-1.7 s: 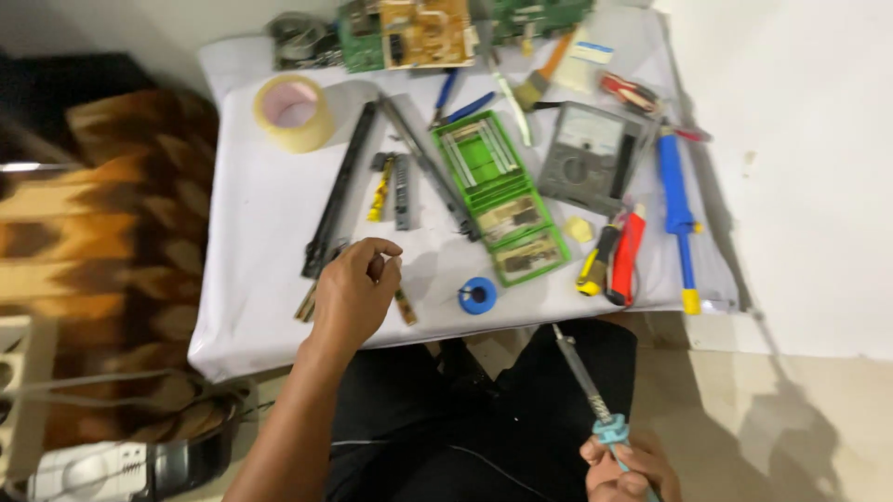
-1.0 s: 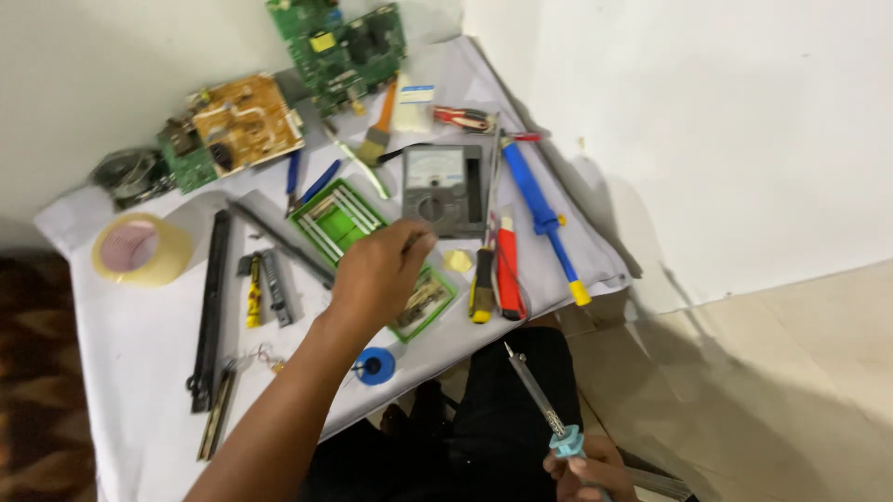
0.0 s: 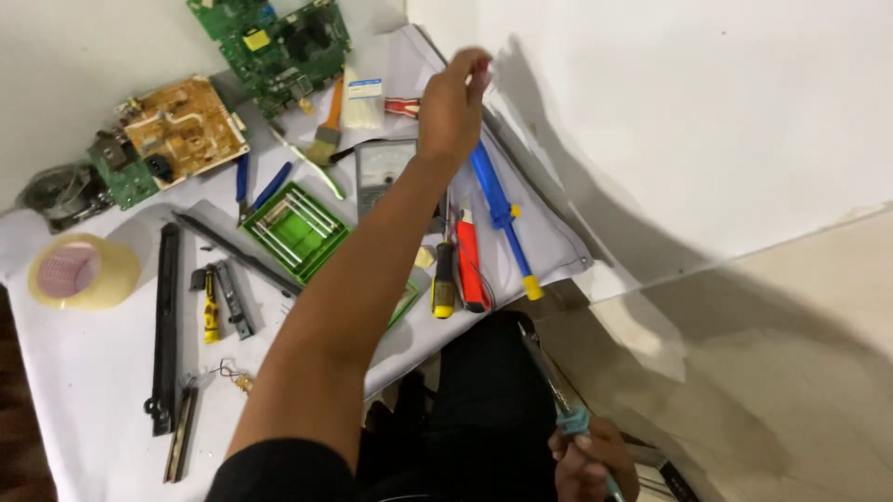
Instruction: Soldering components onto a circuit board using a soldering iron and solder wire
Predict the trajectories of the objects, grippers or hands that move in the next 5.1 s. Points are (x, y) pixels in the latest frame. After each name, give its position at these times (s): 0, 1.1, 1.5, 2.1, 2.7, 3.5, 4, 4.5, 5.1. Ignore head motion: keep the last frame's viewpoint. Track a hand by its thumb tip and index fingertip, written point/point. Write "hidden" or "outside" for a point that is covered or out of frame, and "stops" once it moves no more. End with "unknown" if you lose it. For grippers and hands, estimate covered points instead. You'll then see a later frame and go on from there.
light blue soldering iron: (571, 418) (489, 432) (549, 428) (581, 432) (571, 399) (451, 452) (464, 407) stops
small red-handled screwdriver: (484, 67) (258, 354) (286, 340) stops
metal tweezers: hidden hidden hidden hidden (453, 412) outside (225, 436) (236, 428) (239, 428)
left hand: (480, 72)/(485, 65) (258, 356)/(238, 336) (423, 321)/(437, 308) (465, 308)/(463, 312) (398, 406)/(391, 400) outside/(365, 490) (250, 427)/(249, 413) (261, 418)/(257, 409) (262, 415)/(257, 404)
right hand: (601, 466)/(582, 442) (516, 476)/(511, 454) (580, 493)/(564, 459) (615, 495)/(599, 462) (520, 464)/(562, 448) (442, 498)/(447, 485) (441, 468)/(462, 439) (436, 457)/(458, 431) (439, 457)/(462, 432)

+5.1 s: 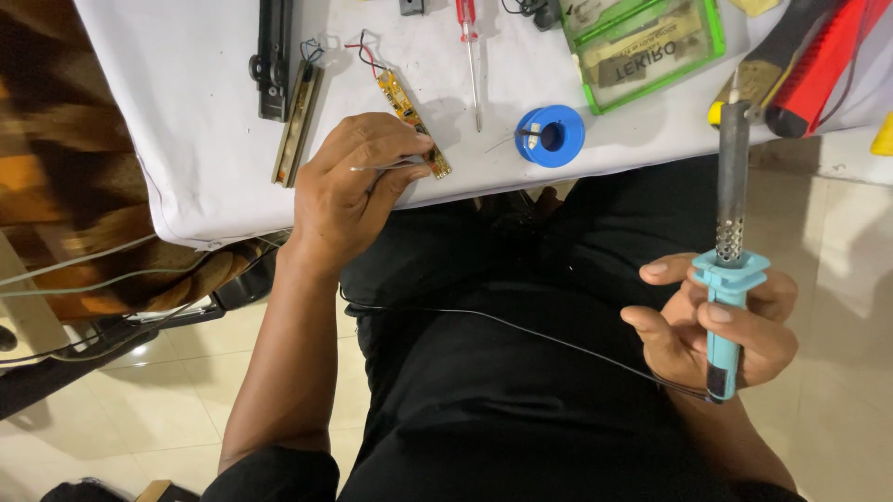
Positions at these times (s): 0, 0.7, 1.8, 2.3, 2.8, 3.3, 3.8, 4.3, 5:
light blue soldering iron: (730, 269) (731, 270) (731, 269) (659, 312) (616, 284) (620, 279) (613, 280) (590, 259) (566, 229)
metal tweezers: (391, 166) (393, 164) (393, 165) (390, 185) (402, 186) (399, 194) (401, 195) stops
right hand: (632, 308)/(715, 310) (637, 311)/(717, 312) (645, 312)/(721, 313) (686, 366)/(673, 336) (656, 346)/(632, 311) (658, 339)/(637, 308) (635, 324)/(635, 296) (606, 296)/(613, 264) (586, 254)/(585, 228)

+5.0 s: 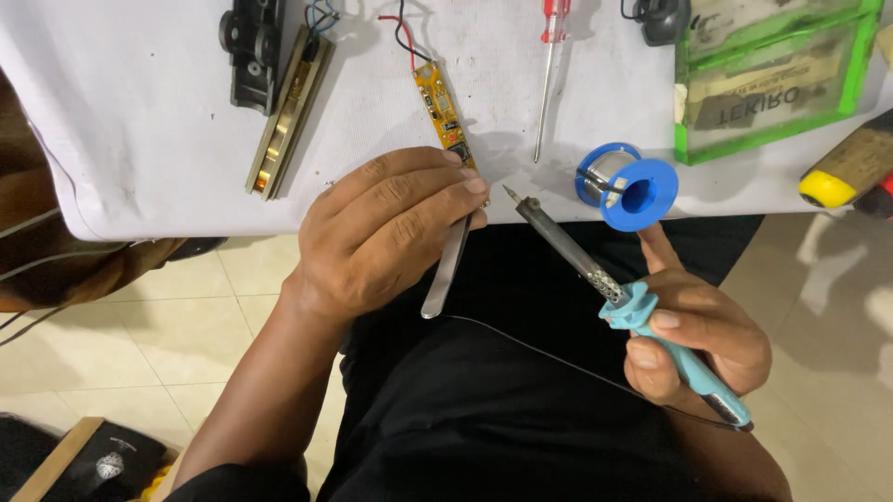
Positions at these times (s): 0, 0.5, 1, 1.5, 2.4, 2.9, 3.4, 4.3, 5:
light blue soldering iron: (628, 305) (622, 304) (619, 301) (617, 300) (613, 297) (604, 295) stops
right hand: (648, 341)/(656, 316) (640, 341)/(651, 312) (638, 339)/(649, 310) (636, 338)/(648, 308) (633, 336)/(642, 308) (624, 332)/(632, 305) (620, 331)/(633, 301) (634, 331)/(636, 301) (628, 328)/(632, 297)

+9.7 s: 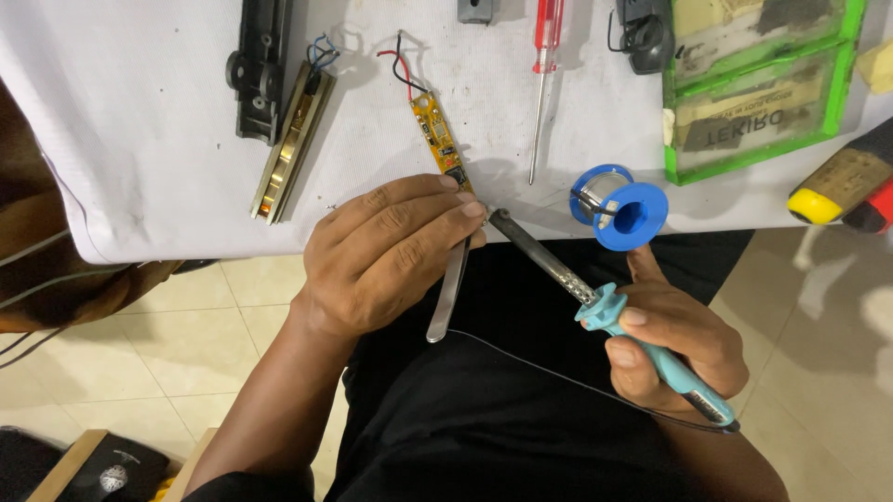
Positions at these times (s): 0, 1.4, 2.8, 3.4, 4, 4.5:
light blue soldering iron: (601, 307) (601, 307) (601, 310) (609, 310) (606, 309) (622, 317)
metal tweezers: (453, 276) (452, 278) (448, 280) (446, 277) (448, 274) (419, 270)
left hand: (476, 229)/(476, 212) (471, 231)/(479, 213) (477, 229)/(477, 211) (479, 228)/(476, 210) (476, 229)/(476, 210) (469, 235)/(454, 213)
right hand: (625, 345)/(628, 317) (625, 343)/(630, 317) (626, 343)/(632, 320) (639, 346)/(641, 319) (632, 344)/(636, 320) (655, 348)/(648, 324)

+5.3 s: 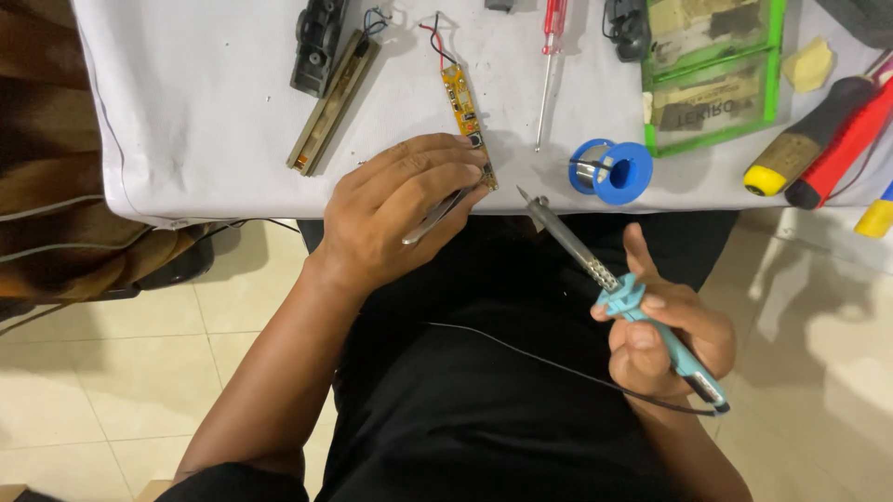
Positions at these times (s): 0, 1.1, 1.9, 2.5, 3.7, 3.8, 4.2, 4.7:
light blue soldering iron: (619, 296) (599, 265) (593, 263) (589, 264) (587, 264) (586, 265) stops
right hand: (646, 334)/(647, 311) (619, 297)/(621, 278) (612, 294)/(615, 277) (607, 296)/(611, 277) (601, 296)/(607, 276) (600, 298)/(607, 277) stops

